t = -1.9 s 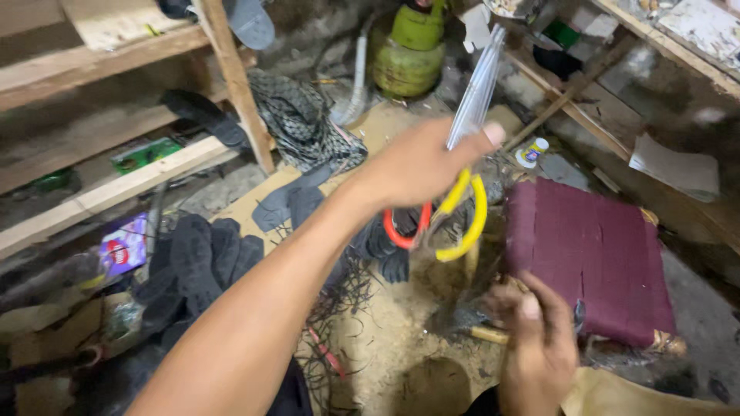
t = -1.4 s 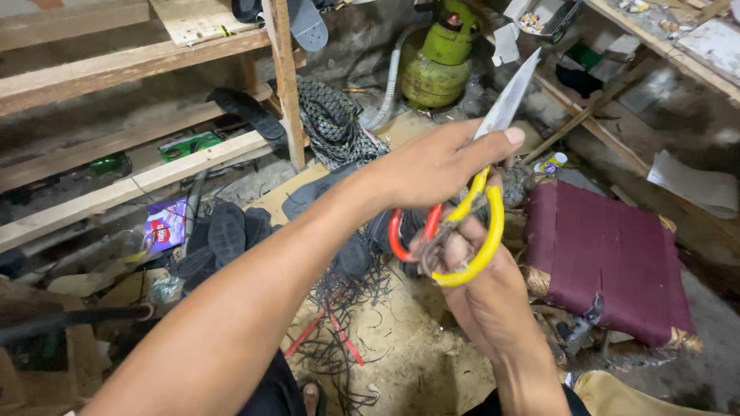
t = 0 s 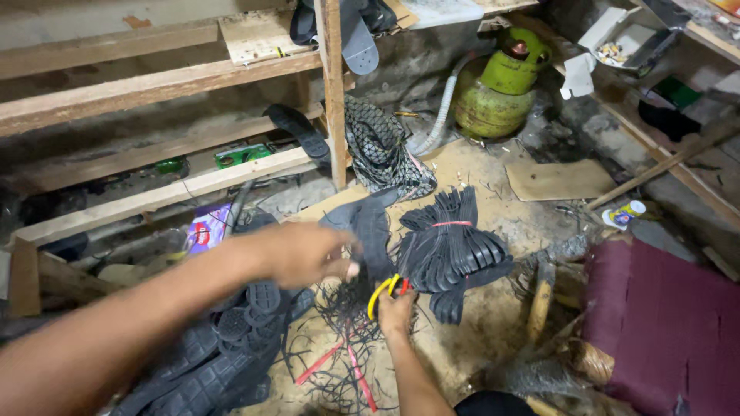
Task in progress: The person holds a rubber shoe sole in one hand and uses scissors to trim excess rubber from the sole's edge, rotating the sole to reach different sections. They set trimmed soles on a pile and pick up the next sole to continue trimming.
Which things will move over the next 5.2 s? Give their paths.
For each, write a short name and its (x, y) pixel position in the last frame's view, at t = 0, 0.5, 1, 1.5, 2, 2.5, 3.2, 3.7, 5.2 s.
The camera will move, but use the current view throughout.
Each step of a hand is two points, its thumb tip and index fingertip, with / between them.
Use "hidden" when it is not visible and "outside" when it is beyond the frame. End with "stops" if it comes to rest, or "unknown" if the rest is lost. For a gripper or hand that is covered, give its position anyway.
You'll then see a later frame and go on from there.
scissors with red and yellow handles: (391, 283) (371, 342) (400, 288) (387, 323) (387, 318) (378, 351) (384, 304) (362, 316) (375, 353)
stack of black rubber soles: (372, 237) (349, 301) (359, 344) (348, 349) (317, 345) (287, 346) stops
black rubber shoe sole: hidden hidden hidden hidden hidden hidden (294, 271) (269, 286) (247, 203)
left hand: (349, 275)/(351, 256) (365, 311)/(327, 286) (365, 381)/(356, 363) (359, 404)/(354, 356) (369, 401)/(361, 349) (340, 360)/(337, 346) (290, 266)/(308, 259) (284, 312)/(287, 275) (281, 241)/(260, 191)
right hand: (375, 274)/(402, 277) (353, 347)/(360, 351) (386, 301)/(397, 301) (370, 335)/(394, 333) (373, 328)/(391, 328) (363, 380)/(391, 348) (367, 348)/(375, 313) (343, 370)/(350, 327) (363, 392)/(348, 365)

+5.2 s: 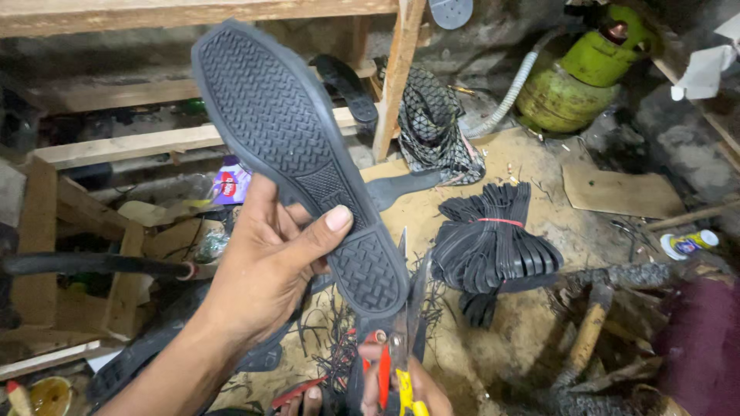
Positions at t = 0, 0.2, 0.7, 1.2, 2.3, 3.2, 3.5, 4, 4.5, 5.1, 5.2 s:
scissors with red and yellow handles: (400, 344) (396, 356) (395, 357) (398, 352) (408, 332) (405, 332) (405, 330) (392, 337) (410, 329) stops
black rubber shoe sole: (306, 168) (305, 158) (305, 155) (326, 186) (368, 269) (372, 283) (370, 284) (353, 260) (368, 295) (349, 292) (347, 285)
left hand: (343, 222)/(321, 154) (339, 225)/(322, 157) (335, 234)/(329, 165) (348, 259)/(351, 195) (370, 276)/(373, 228) (371, 278)/(383, 240) (368, 280)/(386, 233) (345, 244)/(352, 193) (370, 281)/(384, 233) (365, 287)/(384, 239) (357, 284)/(378, 233)
right hand: (384, 384)/(369, 350) (388, 396)/(369, 372) (388, 403)/(377, 375) (384, 391)/(372, 365) (390, 372)/(371, 330) (381, 368)/(360, 340) (392, 381)/(375, 348) (395, 366)/(369, 350) (424, 397)/(375, 357) (405, 358)/(376, 338) (410, 362)/(381, 344)

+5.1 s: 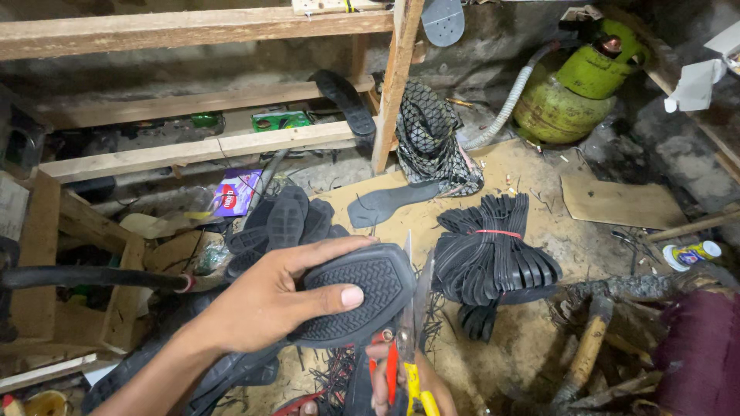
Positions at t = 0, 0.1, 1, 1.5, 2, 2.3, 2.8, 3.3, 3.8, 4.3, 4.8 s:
scissors with red and yellow handles: (406, 342) (405, 343) (412, 326) (393, 315) (391, 324) (389, 334) (383, 336) (386, 341) (394, 336) stops
black rubber shoe sole: (341, 300) (339, 294) (334, 260) (335, 178) (323, 213) (320, 207) (323, 207) (317, 204) (333, 223) (337, 232) (355, 226)
left hand: (357, 296)/(376, 248) (348, 292)/(370, 242) (346, 263)/(368, 228) (314, 218)/(306, 179) (356, 252)/(361, 219) (350, 252)/(355, 211) (349, 263)/(357, 220) (340, 260)/(346, 216) (350, 283)/(366, 236) (342, 302)/(364, 233) (351, 263)/(356, 196)
right hand: (400, 369)/(372, 348) (405, 373)/(377, 355) (407, 376)/(401, 348) (406, 363)/(374, 339) (383, 342)/(355, 339) (382, 376)/(364, 356) (374, 366)/(358, 350) (379, 380)/(368, 364) (388, 377)/(374, 356) (389, 376)/(381, 355) (384, 370)/(369, 351)

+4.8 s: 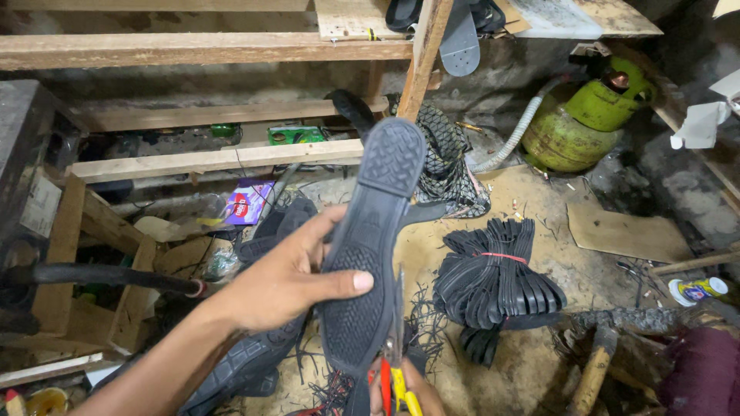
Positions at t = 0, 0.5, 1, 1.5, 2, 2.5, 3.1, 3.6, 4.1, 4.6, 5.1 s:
scissors with red and yellow handles: (393, 351) (386, 354) (397, 356) (409, 360) (415, 339) (406, 333) (406, 334) (400, 336) (396, 341) (404, 322) (375, 337)
black rubber shoe sole: (368, 243) (356, 251) (368, 278) (379, 296) (384, 309) (371, 317) (358, 302) (351, 274) (340, 260) (368, 206) (343, 229)
left hand: (363, 279)/(370, 214) (353, 255)/(362, 207) (372, 278)/(375, 234) (382, 299)/(387, 257) (387, 319)/(394, 270) (374, 281)/(386, 252) (370, 288)/(386, 249) (358, 272)/(380, 243) (342, 258)/(370, 237) (331, 242)/(332, 221) (362, 274)/(363, 228)
right hand: (384, 389)/(370, 368) (385, 387)/(369, 368) (385, 379)/(383, 338) (393, 381)/(381, 335) (403, 373)/(392, 331) (411, 395)/(381, 326) (397, 396)/(384, 351) (399, 386)/(383, 358) (390, 394)/(392, 363) (404, 355)/(385, 348) (386, 397)/(351, 361)

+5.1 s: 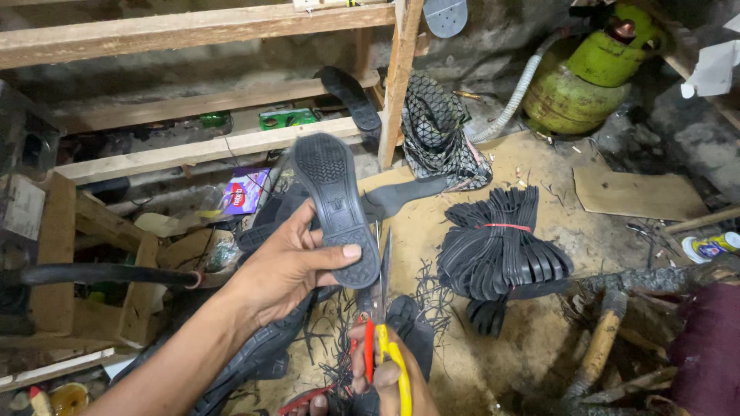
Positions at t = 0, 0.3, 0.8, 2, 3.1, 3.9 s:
scissors with red and yellow handles: (378, 314) (385, 309) (442, 291) (416, 308) (384, 325) (388, 325)
black rubber shoe sole: (335, 208) (334, 213) (276, 227) stops
black rubber shoe sole: hidden hidden (389, 364) (383, 316) (308, 199) (322, 197)
left hand: (356, 252)/(355, 205) (336, 251)/(334, 198) (346, 334)/(350, 310) (376, 300)/(378, 285) (335, 224)/(308, 171) (348, 232)/(335, 178)
right hand: (392, 371)/(357, 339) (387, 347)/(376, 330) (445, 315)/(414, 315) (398, 326)/(402, 310) (384, 345)/(355, 332) (394, 372)/(359, 342)

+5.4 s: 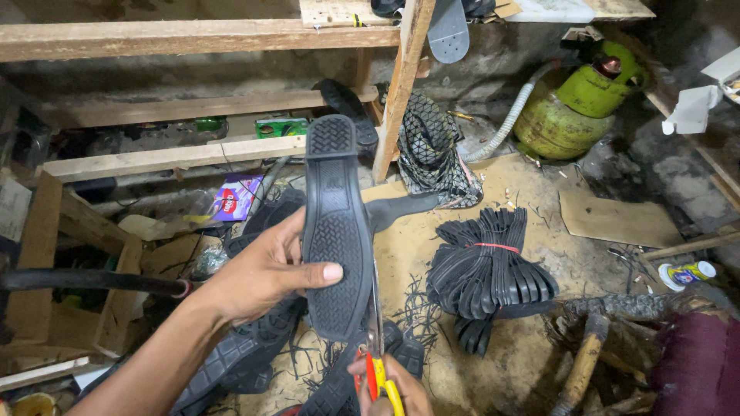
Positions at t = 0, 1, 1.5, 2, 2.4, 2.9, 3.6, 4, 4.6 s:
scissors with red and yellow handles: (376, 347) (377, 345) (382, 341) (387, 343) (390, 332) (398, 326) (386, 338) (388, 335) (382, 339)
black rubber shoe sole: (336, 229) (341, 250) (349, 271) (358, 294) (364, 296) (354, 318) (339, 273) stops
left hand: (335, 276)/(350, 213) (340, 259)/(358, 215) (350, 271)/(358, 224) (363, 294)/(374, 247) (362, 270)/(375, 243) (362, 291)/(374, 271) (341, 267)/(361, 237) (337, 261)/(356, 234) (339, 265)/(358, 240)
right hand: (385, 379)/(357, 364) (369, 382)/(361, 365) (394, 386)/(367, 353) (392, 386)/(363, 332) (395, 383)/(370, 339) (389, 383)/(376, 339) (383, 385)/(372, 350) (385, 380)/(374, 352) (376, 390)/(367, 356)

